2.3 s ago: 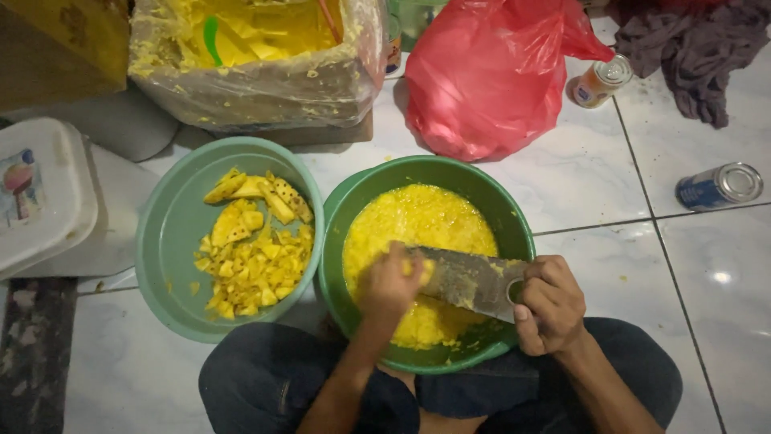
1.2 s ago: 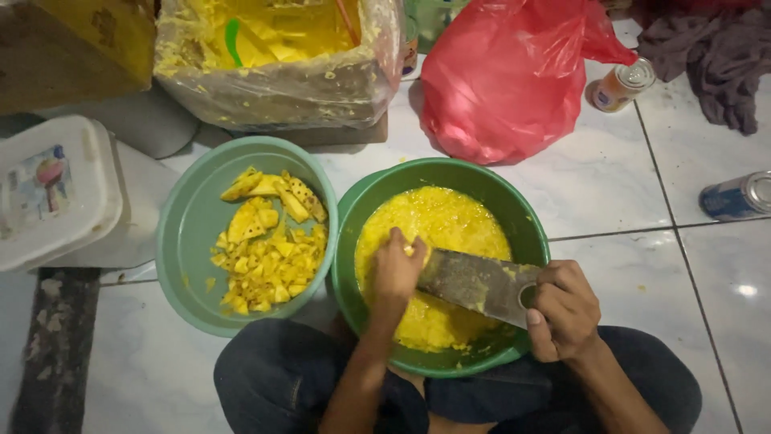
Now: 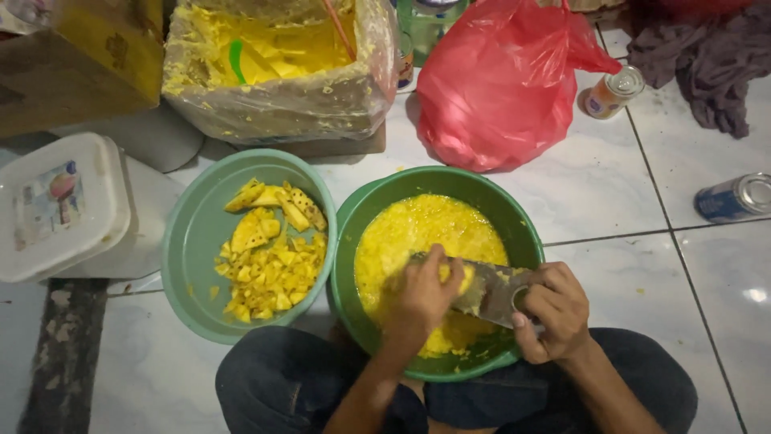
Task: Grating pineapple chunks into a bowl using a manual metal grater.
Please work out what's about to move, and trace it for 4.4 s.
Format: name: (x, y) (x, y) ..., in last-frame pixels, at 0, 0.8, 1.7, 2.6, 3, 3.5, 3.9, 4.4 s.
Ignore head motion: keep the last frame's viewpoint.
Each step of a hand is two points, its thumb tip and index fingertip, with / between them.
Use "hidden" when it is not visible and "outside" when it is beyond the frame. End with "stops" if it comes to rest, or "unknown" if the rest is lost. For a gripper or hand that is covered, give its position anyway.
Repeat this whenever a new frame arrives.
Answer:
flat metal grater: (484, 291) (474, 289) (486, 296) (483, 302) (483, 297) (494, 298) (495, 304) (498, 307)
pineapple chunk: (457, 276) (403, 255) (456, 280) (449, 311) (418, 270) (464, 292) (464, 286) (472, 291)
left hand: (456, 264)/(444, 268) (405, 244)/(392, 245) (456, 270)/(446, 264) (440, 311)/(435, 315) (422, 266)/(410, 265) (464, 289)/(454, 272) (465, 280)/(457, 281) (466, 281)/(459, 282)
right hand: (513, 315)/(519, 313) (514, 317)/(529, 321) (517, 323)/(525, 320) (529, 324)/(531, 319) (528, 317)/(534, 316) (524, 318)/(528, 315) (518, 347)/(525, 323) (506, 369)/(519, 326)

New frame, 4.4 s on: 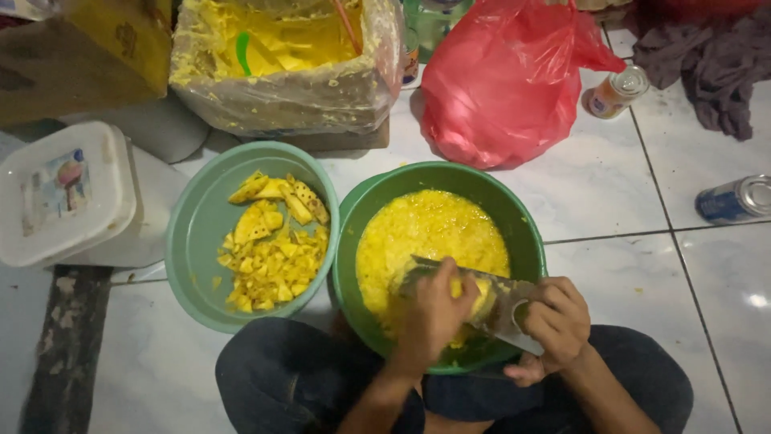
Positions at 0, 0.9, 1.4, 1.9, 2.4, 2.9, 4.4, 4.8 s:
flat metal grater: (496, 306) (487, 307) (483, 305) (488, 301) (487, 299) (472, 296) stops
pineapple chunk: (471, 291) (441, 275) (436, 275) (446, 282) (448, 273) (398, 270) (376, 254) (403, 267)
left hand: (465, 281)/(459, 282) (443, 268)/(434, 265) (442, 268)/(423, 249) (440, 276)/(433, 275) (446, 261)/(438, 256) (386, 251)/(386, 260) (382, 243)/(367, 247) (409, 260)/(392, 258)
right hand: (503, 368)/(517, 326) (502, 365)/(515, 330) (502, 367)/(515, 330) (506, 360)/(519, 324) (501, 355)/(518, 322) (503, 354)/(519, 322) (506, 345)/(523, 322) (507, 343)/(520, 316)

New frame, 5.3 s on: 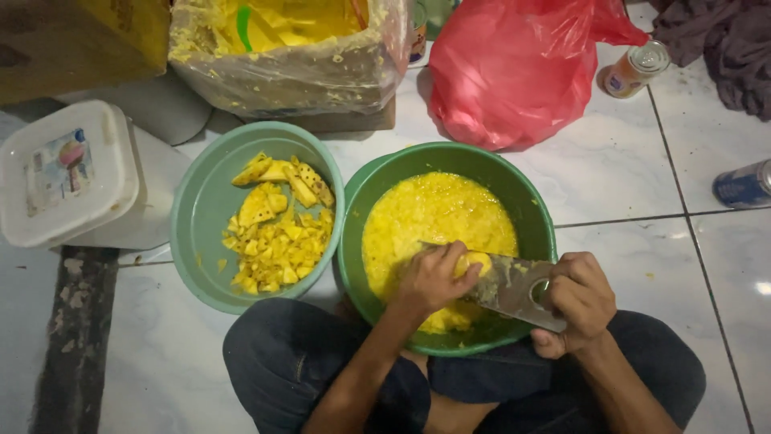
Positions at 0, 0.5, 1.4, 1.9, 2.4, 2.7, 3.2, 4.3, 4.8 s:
flat metal grater: (500, 285) (480, 279) (500, 283) (495, 282) (493, 280) (492, 281) (493, 273) (497, 283) (494, 280)
pineapple chunk: (472, 264) (376, 244) (464, 262) (460, 262) (436, 255) (421, 245) (478, 302) (444, 255) (417, 250)
left hand: (474, 263)/(460, 256) (385, 235)/(366, 236) (468, 253)/(452, 241) (457, 255)/(449, 238) (444, 251)/(429, 249) (428, 241)/(412, 235) (473, 300)/(464, 288) (451, 251)/(435, 247) (427, 242)/(407, 238)
right hand: (531, 332)/(548, 311) (522, 332)/(547, 314) (527, 334)/(536, 313) (527, 330)/(535, 310) (529, 327)/(540, 315) (522, 334)/(536, 313) (533, 331)/(540, 308) (546, 323)/(551, 313) (540, 318)/(546, 310)

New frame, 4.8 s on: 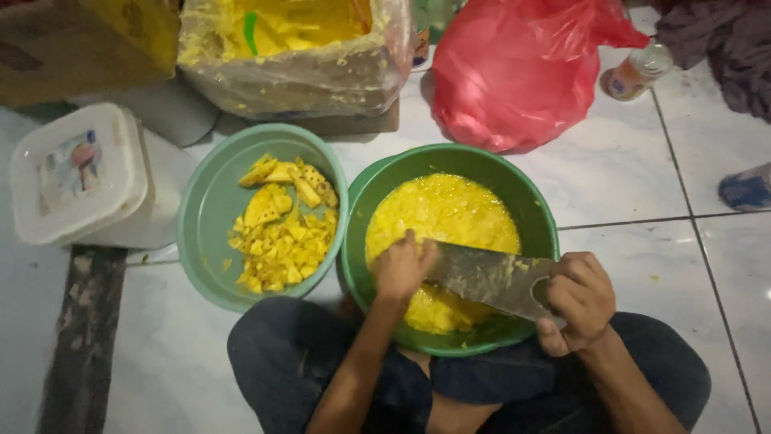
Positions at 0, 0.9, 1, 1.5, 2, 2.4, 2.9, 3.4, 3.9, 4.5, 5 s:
pineapple chunk: (419, 251) (428, 252) (415, 256) (430, 249) (425, 247) (442, 250) (466, 296) (435, 254) (405, 254) (424, 252) (414, 249)
left hand: (429, 243)/(410, 240) (435, 250)/(420, 246) (421, 250)/(406, 249) (438, 249)/(424, 235) (431, 242)/(419, 239) (447, 244)/(430, 240) (460, 294)/(451, 289) (444, 250)/(425, 252) (411, 247)/(396, 250) (431, 249)/(412, 244) (421, 246)/(404, 247)
right hand: (539, 316)/(545, 308) (536, 313)/(546, 310) (532, 315)/(538, 304) (536, 320)/(548, 312) (529, 320)/(547, 317) (523, 319)/(544, 319) (529, 310)/(538, 308) (531, 308)/(539, 306) (529, 312)/(545, 316) (531, 322)/(545, 319) (525, 310)/(536, 306)

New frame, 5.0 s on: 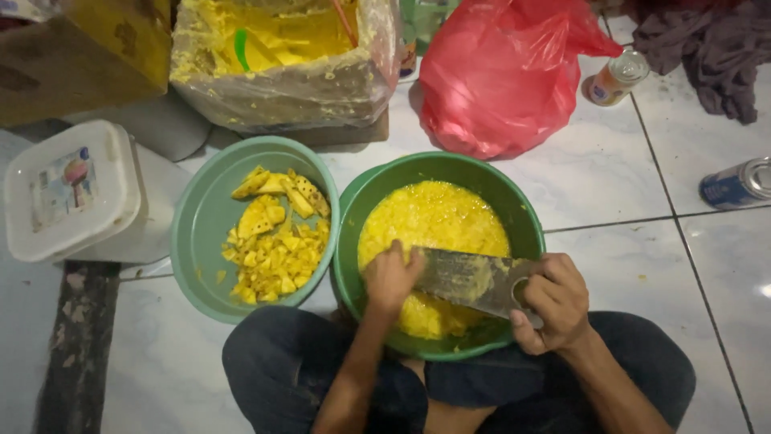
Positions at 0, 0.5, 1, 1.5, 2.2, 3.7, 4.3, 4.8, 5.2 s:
pineapple chunk: (407, 257) (404, 261) (395, 258) (412, 248) (433, 265) (422, 256) (424, 263) (419, 272) (419, 252)
left hand: (414, 253)/(397, 255) (409, 255)/(395, 259) (400, 253)/(388, 255) (417, 245)/(401, 244) (438, 276)/(422, 251) (419, 239)/(417, 245) (432, 252)/(424, 252) (432, 273)/(412, 259) (433, 249)/(416, 238)
right hand: (512, 311)/(522, 306) (501, 309)/(526, 318) (494, 310)/(523, 315) (496, 312)/(514, 307) (499, 306)/(516, 303) (503, 289)/(529, 306) stops

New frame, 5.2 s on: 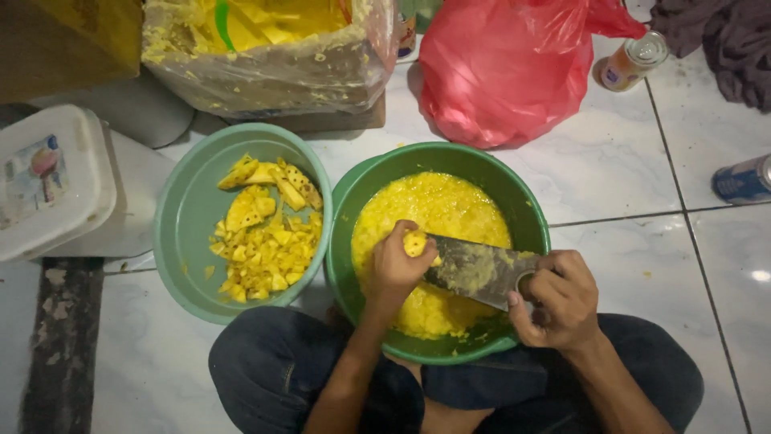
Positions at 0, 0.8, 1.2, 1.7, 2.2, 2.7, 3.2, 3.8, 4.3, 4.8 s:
pineapple chunk: (417, 245) (420, 237) (432, 244) (414, 247) (402, 237) (408, 245) (400, 249) (423, 252) (428, 254) (441, 260)
left hand: (431, 242)/(414, 230) (427, 231)/(411, 219) (442, 234)/(427, 219) (415, 228)/(400, 221) (404, 225)/(390, 223) (410, 228)/(399, 226) (391, 229)/(381, 225) (414, 227)/(407, 227) (421, 233)/(410, 232) (435, 235)/(425, 240)
right hand: (511, 286)/(533, 304) (509, 293)/(529, 305) (507, 295)/(528, 305) (507, 294)/(527, 307) (512, 303)/(518, 304) (523, 309)/(528, 311) (521, 305)/(527, 308) (524, 306)/(529, 311) (518, 305)/(523, 306) (517, 308)/(523, 310)

